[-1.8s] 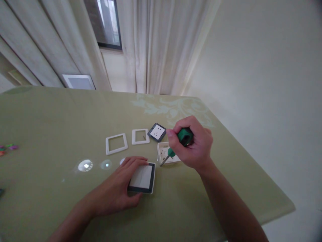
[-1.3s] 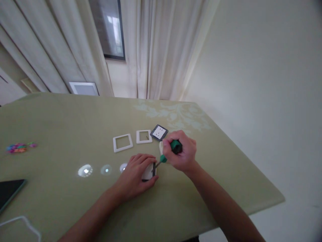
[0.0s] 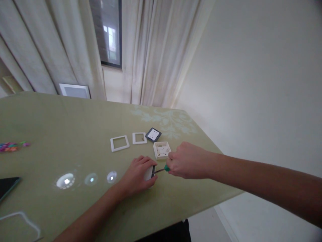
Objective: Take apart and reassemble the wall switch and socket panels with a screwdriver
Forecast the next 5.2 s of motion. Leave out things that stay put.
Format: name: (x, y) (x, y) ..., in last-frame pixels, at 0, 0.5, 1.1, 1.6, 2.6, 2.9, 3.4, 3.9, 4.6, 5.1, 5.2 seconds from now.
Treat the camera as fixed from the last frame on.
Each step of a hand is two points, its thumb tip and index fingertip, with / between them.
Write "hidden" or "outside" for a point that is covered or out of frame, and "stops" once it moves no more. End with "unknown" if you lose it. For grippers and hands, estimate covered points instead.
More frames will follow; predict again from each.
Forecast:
green and black screwdriver: (168, 168) (175, 179) (177, 180) (172, 173) (171, 170) (170, 170) (170, 171) (172, 169) (154, 138) stops
black switch panel in white box: (149, 172) (150, 172) (145, 174) (145, 174) (147, 172) (144, 172) (144, 172) (147, 168) (139, 166) stops
white rocker cover: (149, 173) (149, 173) (128, 152) (103, 161) stops
white rocker cover: (140, 170) (140, 170) (140, 170) (140, 170) hidden hidden (99, 165) (90, 163) stops
left hand: (154, 175)/(157, 166) (155, 176)/(157, 166) (130, 155)/(131, 153) (139, 154)/(141, 153) (143, 154)/(142, 159) (131, 150)/(130, 153) (105, 163)/(104, 160) (153, 180)/(153, 158) (144, 173)/(145, 154) stops
right hand: (171, 168)/(175, 166) (175, 182)/(175, 183) (177, 182)/(175, 181) (172, 178)/(173, 176) (172, 171)/(170, 170) (171, 172)/(169, 171) (170, 173)/(168, 172) (175, 171)/(176, 170) (148, 136)/(149, 135) (148, 138)/(150, 137) (149, 140)/(150, 138)

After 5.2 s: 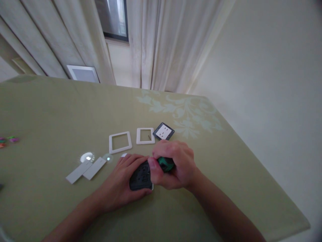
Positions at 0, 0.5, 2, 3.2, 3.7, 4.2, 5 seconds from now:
green and black screwdriver: (164, 164) (166, 161) (163, 166) (159, 165) (154, 165) (163, 159) (167, 166)
left hand: (147, 186)/(151, 162) (148, 188)/(150, 160) (140, 165)/(146, 162) (141, 178)/(147, 163) (146, 174)/(147, 163) (145, 172)/(148, 162) (146, 170)/(149, 163)
right hand: (152, 160)/(153, 161) (155, 156)/(156, 155) (151, 163)/(153, 163) (146, 166)/(149, 163) (145, 169)/(147, 162) (147, 162)/(159, 156) (155, 170)/(163, 166)

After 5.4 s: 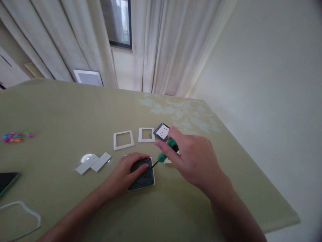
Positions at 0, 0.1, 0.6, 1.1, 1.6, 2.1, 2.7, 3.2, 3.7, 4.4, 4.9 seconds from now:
green and black screwdriver: (165, 154) (162, 162) (160, 161) (163, 153) (164, 156) (159, 159) (154, 165) (159, 161) (163, 156) (160, 156) (153, 157)
left hand: (147, 165)/(150, 158) (147, 165)/(150, 158) (147, 165)/(150, 159) (147, 165)/(150, 159) (147, 165)/(150, 159) (147, 166)/(150, 159) (147, 169)/(152, 171) (146, 169)/(150, 170) (146, 167)/(151, 168) (145, 167)/(147, 172) (145, 167)/(149, 170)
right hand: (159, 149)/(166, 149) (157, 159)/(158, 159) (156, 161)/(155, 157) (160, 146)/(165, 147) (164, 149)/(163, 152) (162, 162)/(142, 147) (144, 174)/(130, 160) (143, 166)/(138, 159) (147, 158)/(141, 148) (147, 159)/(139, 150) (149, 163)/(138, 152)

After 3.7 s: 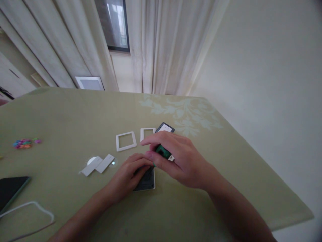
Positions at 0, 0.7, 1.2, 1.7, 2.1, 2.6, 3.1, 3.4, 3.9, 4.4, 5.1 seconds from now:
green and black screwdriver: (162, 153) (159, 153) (152, 154) (156, 162) (158, 163) (157, 161) (152, 163) (152, 164) (153, 165) (149, 166) (155, 164)
left hand: (148, 166)/(153, 167) (147, 166)/(150, 171) (148, 166)/(152, 169) (146, 170)/(150, 173) (148, 170)/(154, 174) (148, 170)/(151, 175) (150, 171)/(152, 174) (152, 171)/(153, 174) (152, 172)/(153, 174) (154, 175)/(155, 172) (151, 176)/(150, 172)
right hand: (147, 155)/(141, 146) (147, 156)/(139, 148) (148, 160)/(138, 150) (144, 170)/(134, 149) (141, 175)/(136, 155) (144, 171)/(137, 149) (140, 176)/(137, 152) (142, 177)/(136, 154) (144, 177)/(134, 156) (141, 181)/(136, 159) (144, 178)/(139, 156)

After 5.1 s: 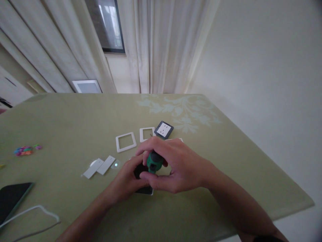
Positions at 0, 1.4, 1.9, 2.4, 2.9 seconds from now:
black switch panel in white box: (143, 179) (153, 177) stops
left hand: (153, 174)/(151, 170) (154, 190)/(157, 169) stops
right hand: (144, 177)/(138, 155) (139, 164)/(138, 151) (139, 165)/(138, 151) (138, 168)/(136, 155) (139, 170)/(144, 161)

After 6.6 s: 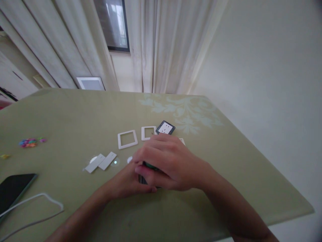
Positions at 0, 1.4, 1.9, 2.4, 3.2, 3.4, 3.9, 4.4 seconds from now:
green and black screwdriver: (150, 165) (154, 152) (146, 168) (146, 157) (142, 156) (149, 157) (144, 157) (149, 156)
right hand: (138, 170)/(137, 167) (143, 159)/(146, 152) (142, 173)/(134, 164) (149, 163)/(130, 149) (134, 170)/(130, 147) stops

